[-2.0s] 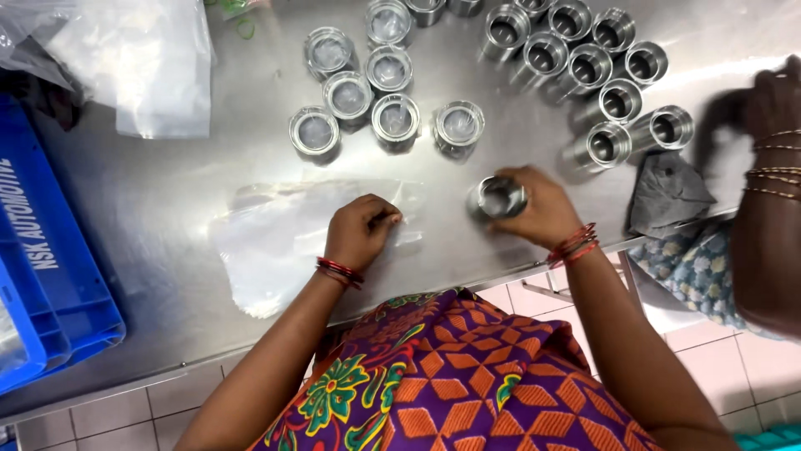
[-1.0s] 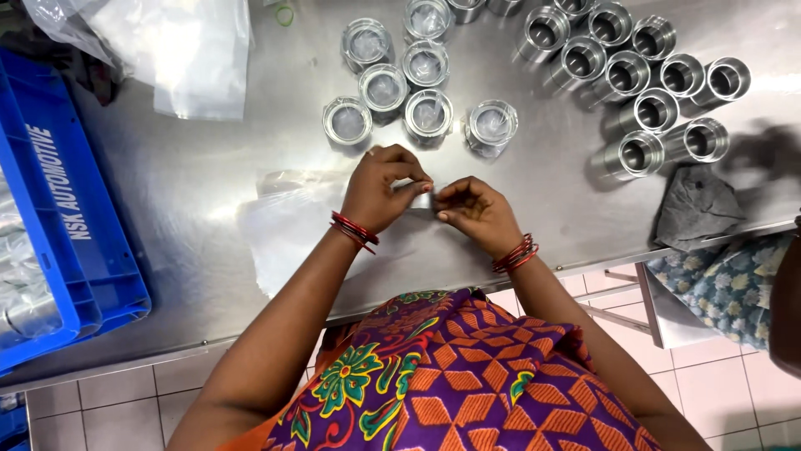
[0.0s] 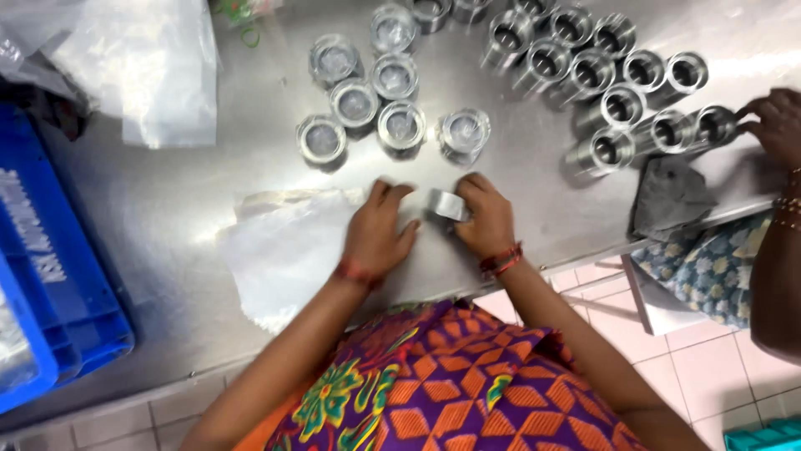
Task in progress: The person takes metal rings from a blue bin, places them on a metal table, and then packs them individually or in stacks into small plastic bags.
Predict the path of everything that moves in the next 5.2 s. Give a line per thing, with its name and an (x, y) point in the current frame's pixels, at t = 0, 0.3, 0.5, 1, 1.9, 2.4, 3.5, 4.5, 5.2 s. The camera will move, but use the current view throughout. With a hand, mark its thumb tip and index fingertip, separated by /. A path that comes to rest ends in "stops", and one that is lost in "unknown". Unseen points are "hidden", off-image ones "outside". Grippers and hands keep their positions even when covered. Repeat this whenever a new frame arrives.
metal ring: (447, 205) (437, 136) (439, 132) (439, 132) (439, 132) (439, 132) (439, 132) (439, 132) (389, 100)
metal ring: (508, 35) (508, 35) (500, 50) (459, 208) (428, 219) (487, 150) (487, 150) (487, 150) (426, 79)
metal ring: (547, 61) (547, 61) (547, 61) (547, 61) (547, 61) (515, 80) hidden (483, 201) (426, 130)
bagged metal ring: (393, 28) (393, 28) (393, 28) (393, 28) (393, 28) (393, 28) (393, 28) (393, 28) (347, 16)
bagged metal ring: (334, 60) (334, 60) (334, 60) (334, 60) (334, 60) (334, 60) (334, 60) (334, 60) (302, 43)
bagged metal ring: (394, 76) (394, 76) (394, 76) (394, 76) (394, 76) (394, 76) (394, 76) (394, 76) (351, 63)
bagged metal ring: (402, 125) (402, 125) (402, 125) (402, 125) (402, 125) (402, 125) (402, 125) (402, 134) (366, 150)
bagged metal ring: (464, 132) (464, 132) (464, 132) (464, 132) (464, 132) (464, 132) (464, 132) (464, 132) (388, 46)
small clear plastic bag: (443, 210) (437, 136) (439, 132) (439, 132) (439, 132) (439, 132) (439, 132) (439, 132) (389, 100)
small clear plastic bag: hidden (390, 234) (389, 232) (401, 229) (424, 234) (487, 150) (487, 150) (487, 150) (426, 79)
left hand: (411, 224)/(410, 197) (382, 261)/(388, 250) (395, 252)/(395, 245) (396, 227)/(395, 223) (410, 223)/(410, 205) (398, 264)/(397, 256) (417, 230)/(418, 223) (417, 177)/(419, 128) (375, 107)/(369, 68)
right hand: (455, 211)/(459, 194) (465, 164)/(453, 122) (491, 92)/(500, 21) (465, 228)/(450, 181) (428, 247)/(431, 213) (525, 115)/(528, 50) (460, 226)/(456, 204) (469, 237)/(496, 195) (435, 160)/(439, 76)

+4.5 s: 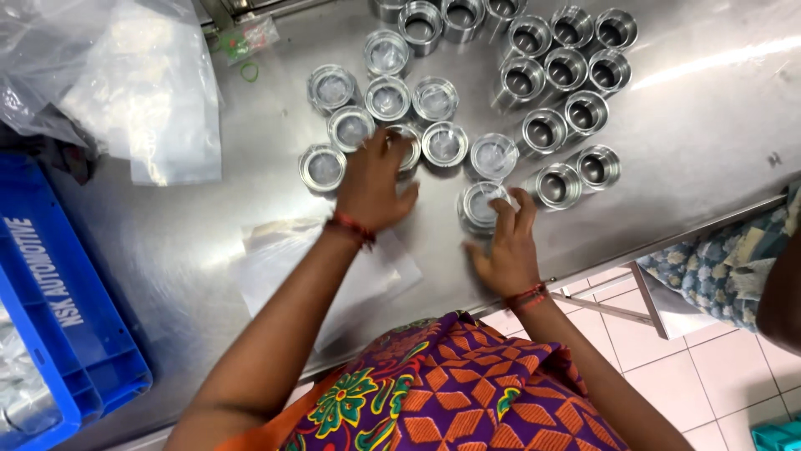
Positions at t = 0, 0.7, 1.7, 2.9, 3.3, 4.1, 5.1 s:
metal ring: (444, 144) (384, 115) (344, 111) stops
metal ring: (493, 157) (420, 90) (381, 81) stops
metal ring: (484, 207) (422, 142) (388, 129) stops
metal ring: (421, 25) (421, 25) (442, 223) (433, 218) (432, 200) (430, 163) (430, 163)
metal ring: (557, 187) (557, 187) (557, 187) (557, 187) (562, 170) (470, 251) (433, 232)
bagged metal ring: (386, 53) (337, 40) (292, 46) stops
bagged metal ring: (332, 88) (296, 68) (255, 73) stops
bagged metal ring: (387, 98) (346, 81) (302, 87) stops
bagged metal ring: (400, 145) (365, 164) (330, 156) stops
bagged metal ring: (434, 99) (381, 61) (337, 56) stops
small clear plastic bag: (444, 144) (384, 115) (344, 111) stops
small clear plastic bag: (493, 157) (420, 90) (381, 81) stops
small clear plastic bag: hidden hidden hidden hidden (417, 266) (438, 250) (454, 243)
left hand: (418, 186)/(416, 138) (371, 120)/(363, 84) (403, 240)/(398, 239) (400, 237)/(392, 208) (419, 264)/(418, 257) (426, 246)/(424, 237) (426, 245)/(426, 227)
right hand: (473, 241)/(497, 199) (435, 168)/(433, 85) (449, 245)/(443, 191) (437, 231)/(442, 209) (442, 213)/(428, 187) (343, 257)/(321, 257) (424, 243)/(430, 219)

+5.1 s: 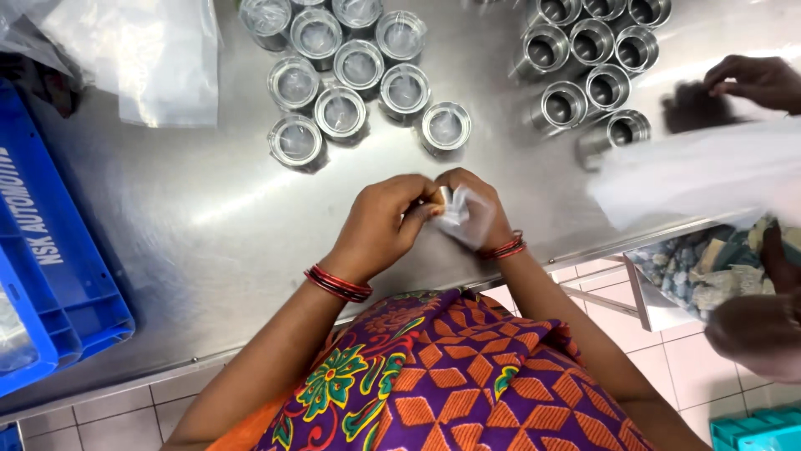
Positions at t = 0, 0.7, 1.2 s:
metal ring: (444, 200) (453, 186) (480, 67)
small clear plastic bag: (463, 215) (453, 186) (480, 67)
left hand: (435, 214)/(436, 195) (400, 208)/(394, 171) (307, 244)/(296, 224)
right hand: (428, 215)/(437, 191) (453, 211)/(462, 187) (490, 150)/(484, 124)

